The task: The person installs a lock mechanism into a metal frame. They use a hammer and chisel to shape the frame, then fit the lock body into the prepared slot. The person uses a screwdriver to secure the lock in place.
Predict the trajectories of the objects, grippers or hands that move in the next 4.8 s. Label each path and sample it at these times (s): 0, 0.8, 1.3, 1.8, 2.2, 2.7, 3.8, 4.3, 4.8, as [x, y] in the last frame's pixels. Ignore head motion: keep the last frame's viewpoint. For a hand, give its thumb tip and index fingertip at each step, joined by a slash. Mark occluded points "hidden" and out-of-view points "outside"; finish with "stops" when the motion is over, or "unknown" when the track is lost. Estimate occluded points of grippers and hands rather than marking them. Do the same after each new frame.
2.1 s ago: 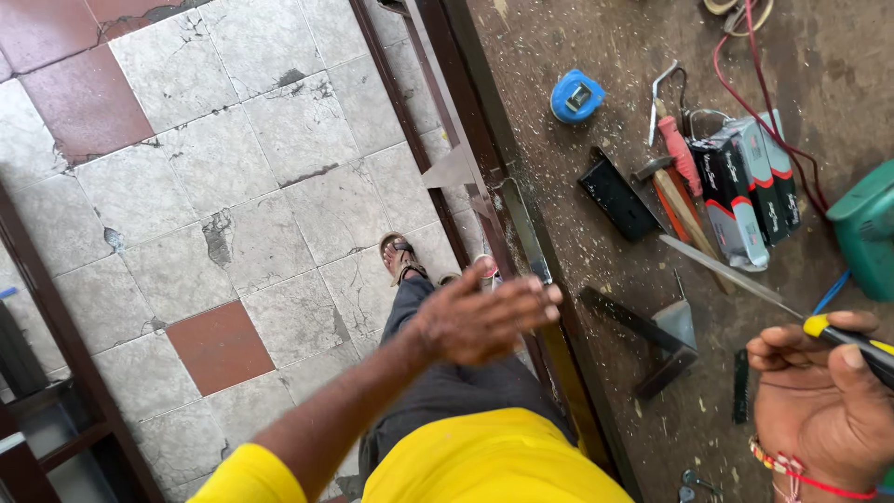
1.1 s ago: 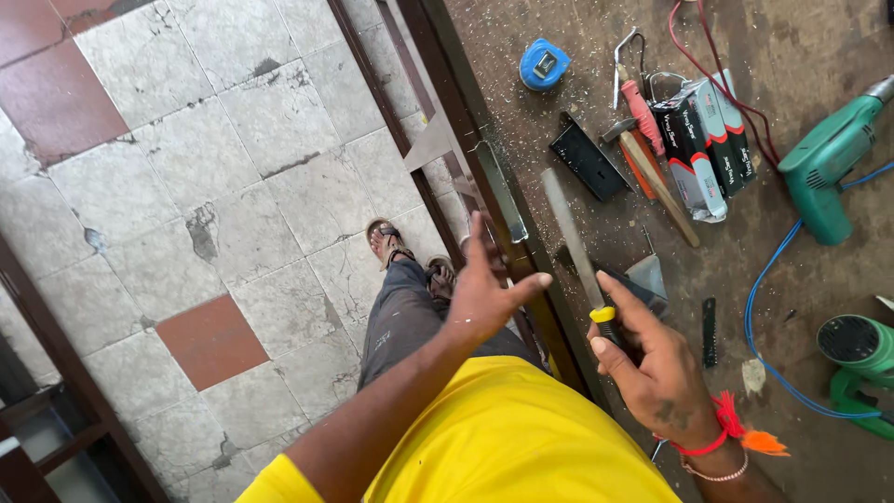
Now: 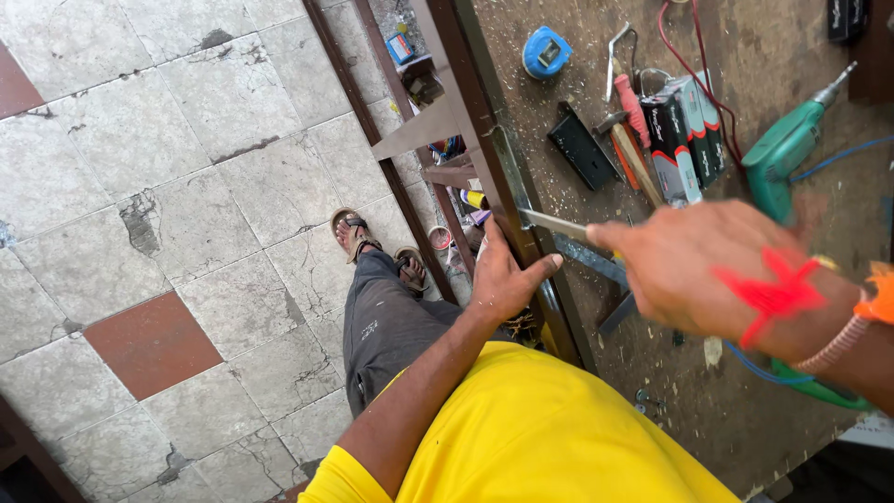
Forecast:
flat file with black and yellow handle: [578, 232] [595, 222] [589, 229] [787, 261] [816, 296] [655, 229] [623, 111] [632, 146] [640, 146]
left hand: [554, 260]/[505, 218] [556, 260]/[504, 219] [558, 260]/[488, 212] [544, 278]/[559, 213] [490, 163]/[490, 79] [486, 180]/[469, 144] [460, 119]/[438, 114] [471, 143]/[448, 138] [468, 114]/[450, 105]
right hand: [657, 277]/[605, 236] [650, 265]/[601, 233] [663, 257]/[617, 234] [727, 292]/[730, 247] [703, 302]/[710, 262] [574, 256]/[567, 227] [559, 175]/[547, 143] [563, 190]/[549, 157] [559, 179]/[547, 146]

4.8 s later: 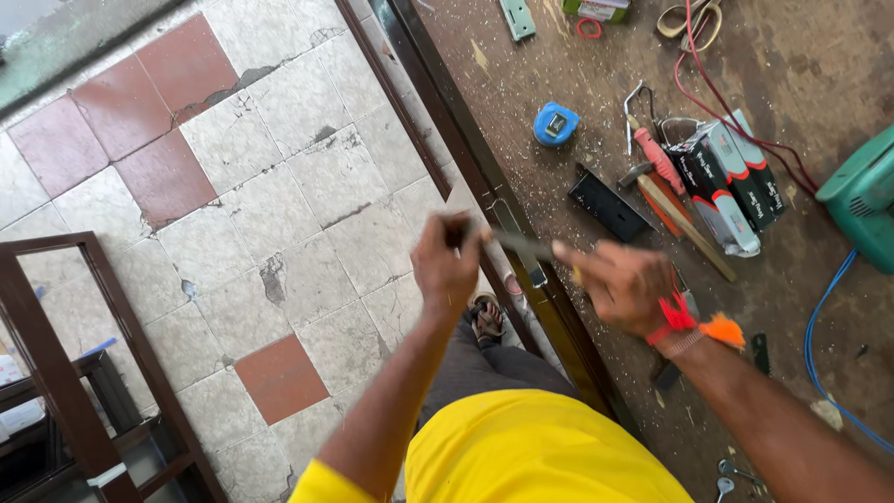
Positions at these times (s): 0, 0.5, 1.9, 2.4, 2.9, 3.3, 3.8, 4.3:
flat file with black and yellow handle: [545, 251] [523, 207] [608, 286] [611, 299] [560, 316] stops
black lock body with metal faceplate: [609, 207] [609, 207] [609, 207] [609, 207] [594, 219] [505, 236] [492, 240] [507, 241]
left hand: [473, 205]/[458, 199] [465, 189]/[448, 184] [513, 303]/[514, 246] [461, 273]/[444, 225] [471, 284]/[461, 253] [476, 282]/[461, 249] [474, 282]/[460, 250] [487, 255]/[458, 206]
right hand: [566, 258]/[546, 229] [564, 240]/[544, 215] [605, 285]/[604, 247] [613, 255]/[616, 225] [584, 254]/[607, 207] [530, 269]/[526, 226] [508, 272]/[504, 243] [527, 300]/[537, 267]

